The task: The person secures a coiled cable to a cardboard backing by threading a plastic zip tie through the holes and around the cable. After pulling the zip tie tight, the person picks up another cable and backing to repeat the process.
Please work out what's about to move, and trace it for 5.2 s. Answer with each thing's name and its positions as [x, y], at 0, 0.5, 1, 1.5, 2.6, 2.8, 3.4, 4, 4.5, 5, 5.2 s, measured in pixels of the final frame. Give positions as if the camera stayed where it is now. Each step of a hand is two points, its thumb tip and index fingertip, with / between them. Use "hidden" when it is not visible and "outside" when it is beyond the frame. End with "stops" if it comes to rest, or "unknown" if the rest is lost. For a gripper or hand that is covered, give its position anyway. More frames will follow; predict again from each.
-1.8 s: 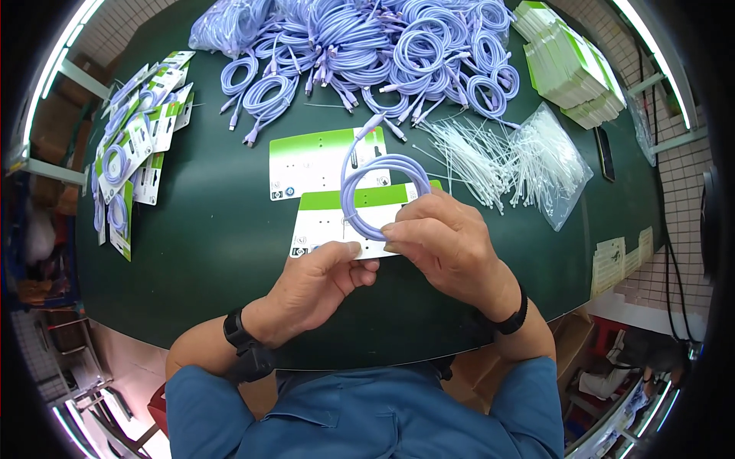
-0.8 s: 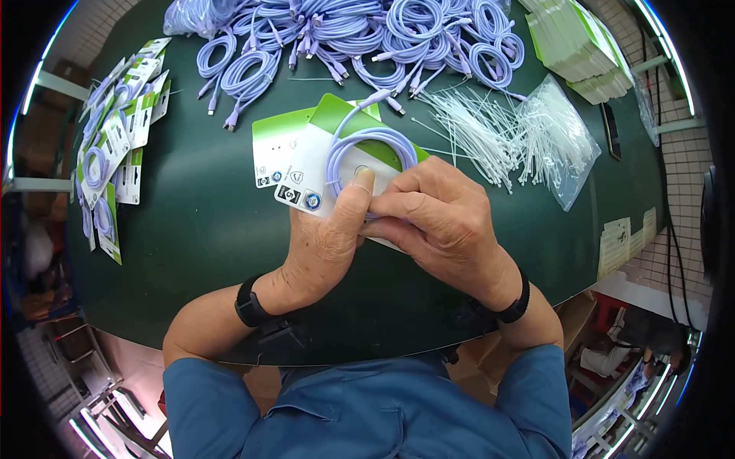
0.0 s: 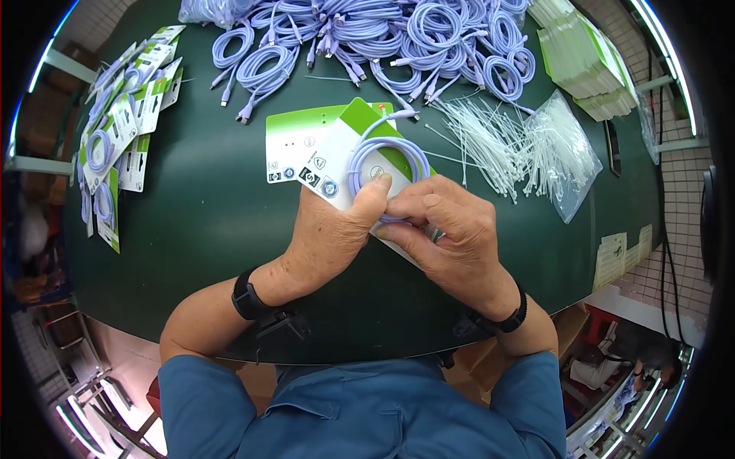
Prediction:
green and white cardboard backing card: [379, 184] [343, 135] [334, 119] [350, 142] [424, 281] [427, 294] [425, 309] [425, 307] [428, 307] [430, 302] [425, 271]
coiled lavender cable: [388, 179] [343, 131] [329, 116] [341, 143] [483, 322] [488, 338] [495, 358] [494, 354] [495, 350] [500, 334] [501, 292]
white zip tie: hidden hidden hidden hidden [469, 182] [466, 183] [484, 272] [467, 262] [432, 275] [437, 243] [451, 218]
left hand: [378, 182]/[377, 158] [337, 140]/[338, 118] [323, 122]/[322, 102] [334, 152]/[326, 116] [392, 287]/[438, 273] [397, 297]/[442, 288] [397, 314]/[443, 305] [399, 311]/[444, 302] [400, 308]/[443, 302] [409, 290]/[445, 282] [405, 273]/[436, 251]
right hand: [386, 231]/[389, 210] [440, 178]/[446, 164] [455, 164]/[463, 162] [472, 147]/[476, 148] [466, 165]/[452, 149] [461, 196]/[450, 176] [442, 285]/[448, 263] [432, 277]/[434, 257] [422, 289]/[415, 272] [429, 265]/[422, 250] [457, 203]/[452, 170]

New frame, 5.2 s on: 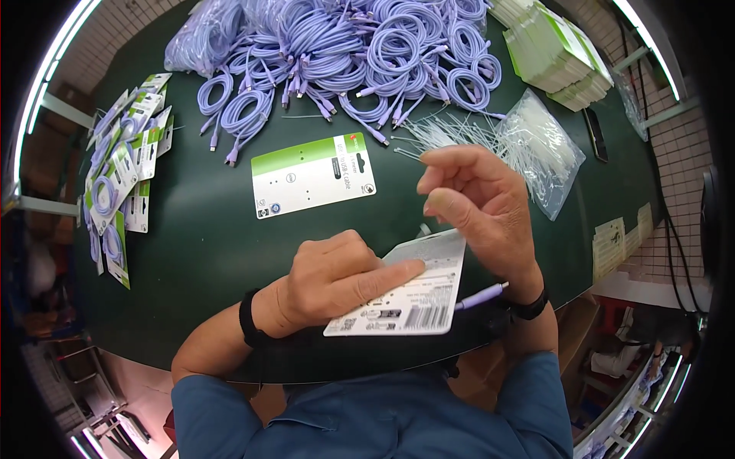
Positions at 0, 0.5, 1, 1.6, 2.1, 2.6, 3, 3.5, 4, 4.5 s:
green and white cardboard backing card: [402, 285] [384, 140] [391, 153] [391, 148] [393, 153] [398, 155] [397, 148] [396, 148] [396, 151] [403, 161]
coiled lavender cable: [479, 297] [375, 141] [387, 150] [392, 151] [394, 157] [397, 162] [399, 159] [393, 156] [392, 158] [401, 168]
white zip tie: [421, 233] [374, 208] [387, 195] [376, 228] [403, 211] [414, 204] [387, 236] [380, 234] [375, 237] [406, 204]
left hand: [386, 288]/[408, 266] [369, 147]/[364, 137] [382, 161]/[374, 149] [386, 163]/[374, 144] [388, 168]/[382, 152] [388, 169]/[388, 153] [382, 161]/[378, 138] [378, 161]/[375, 139] [381, 164]/[379, 146] [384, 172]/[382, 155]
right hand: [422, 218]/[415, 189] [398, 217]/[386, 215] [401, 204]/[394, 196] [387, 230]/[381, 219] [394, 205]/[404, 197] [406, 197]/[412, 193] [383, 236]/[384, 228] [377, 250]/[378, 247] [370, 258]/[376, 257] [396, 213]/[413, 202]

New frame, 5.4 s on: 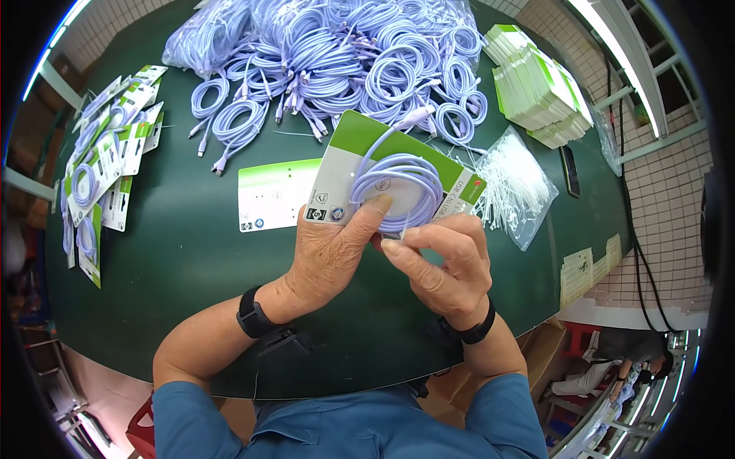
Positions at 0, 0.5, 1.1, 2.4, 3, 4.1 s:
green and white cardboard backing card: [393, 182] [389, 181] [390, 181] [392, 192] [397, 191] [408, 217]
coiled lavender cable: [395, 192] [394, 192] [395, 193] [393, 199] [392, 198] [406, 230]
white zip tie: [402, 234] [389, 240] [388, 246] [385, 242] [381, 234] [396, 262]
left hand: [383, 199]/[381, 180] [384, 200]/[381, 180] [386, 202]/[383, 184] [383, 211]/[385, 196] [383, 204]/[383, 188] [394, 235]/[392, 205]
right hand: [394, 249]/[381, 245] [387, 257]/[378, 251] [400, 250]/[396, 240] [399, 229]/[397, 223] [433, 217]/[438, 210] [440, 218]/[404, 205]

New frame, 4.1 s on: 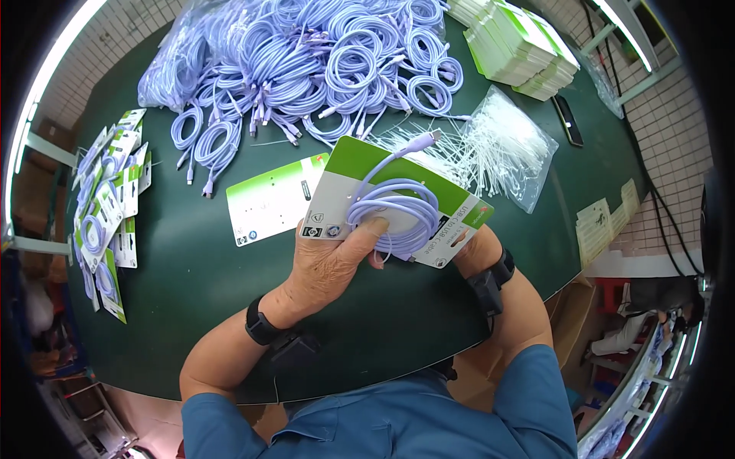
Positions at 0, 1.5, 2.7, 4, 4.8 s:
green and white cardboard backing card: [393, 202] [396, 214] [359, 189] [386, 203] [374, 201]
coiled lavender cable: [393, 216] [395, 218] [357, 201] [384, 221] [380, 218]
white zip tie: [387, 250] hidden hidden hidden [371, 187]
left hand: [380, 224]/[375, 193] [394, 239]/[387, 210] [356, 210]/[353, 185] [354, 217]/[372, 173] [350, 220]/[356, 207]
right hand: [424, 197]/[384, 191] [398, 222]/[386, 198] [394, 198]/[415, 139] [378, 220]/[387, 191] [385, 219]/[402, 206]

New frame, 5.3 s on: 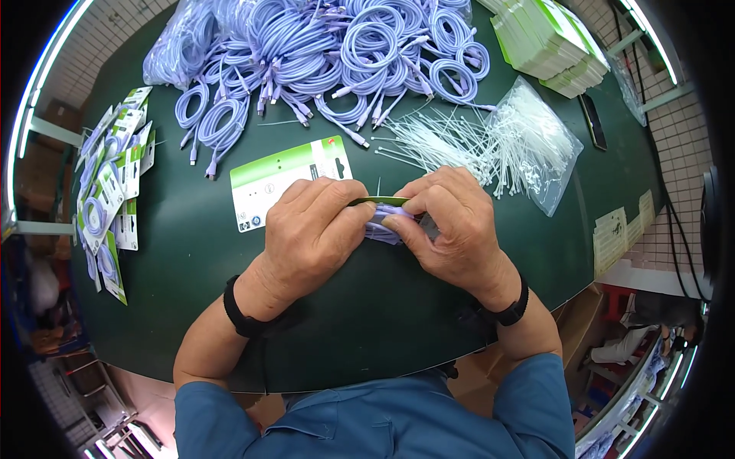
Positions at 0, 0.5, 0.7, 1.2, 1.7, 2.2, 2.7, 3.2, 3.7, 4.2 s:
green and white cardboard backing card: [385, 202] [385, 207] [397, 219] [411, 239] stops
coiled lavender cable: [385, 224] [383, 226] [386, 232] [400, 250] [405, 248] [404, 249] [407, 254] stops
white zip tie: [378, 188] [376, 190] [371, 195] [385, 210] [382, 202] [387, 206] [399, 215] stops
white zip tie: hidden hidden hidden hidden hidden [452, 182] [446, 196] [447, 191] [425, 188] [410, 194]
left hand: [355, 221]/[361, 209] [354, 226]/[362, 215] [354, 233]/[361, 223] [370, 251]/[375, 240] [376, 246]/[382, 238] [373, 252]/[378, 241] [377, 246]/[381, 248] [381, 247]/[382, 251] [378, 248]/[383, 246] [373, 254]/[384, 243]
right hand: [392, 219]/[412, 212] [397, 221]/[410, 206] [436, 175]/[443, 166] [423, 177]/[436, 172] [441, 169]/[451, 168] [454, 180]/[442, 169] [443, 190]/[436, 180] [444, 155]/[436, 163] [433, 145]/[428, 151] [417, 159]/[415, 160]

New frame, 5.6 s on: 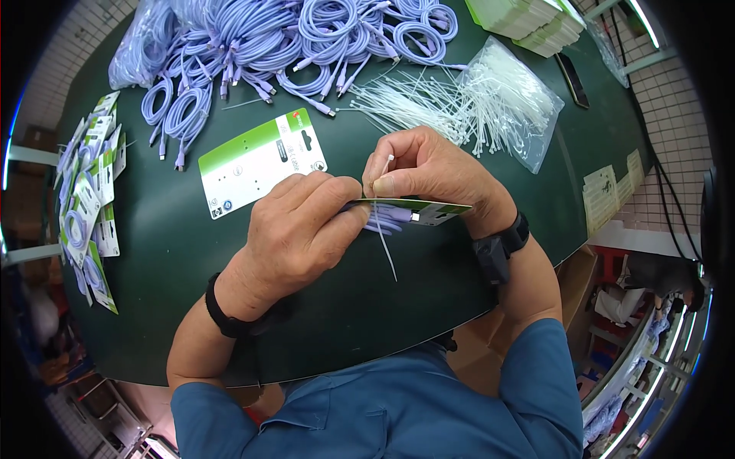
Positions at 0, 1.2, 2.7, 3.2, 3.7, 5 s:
green and white cardboard backing card: [388, 207] [365, 200] [344, 201] [358, 215] [364, 221] [369, 228]
coiled lavender cable: [385, 219] [368, 211] [346, 200] [358, 216] [363, 221] [371, 229]
white zip tie: [379, 224] [370, 156] [333, 130] [356, 159] [367, 168] [369, 171]
left hand: [348, 216]/[353, 210] [337, 201]/[338, 196] [329, 184]/[329, 177] [344, 198]/[344, 187] [343, 201]/[344, 187] [357, 209]/[358, 195]
right hand: [369, 187]/[368, 184] [418, 124]/[414, 117] [367, 178]/[368, 161] [357, 187]/[347, 141] [354, 182]/[354, 164] [362, 153]/[373, 146]

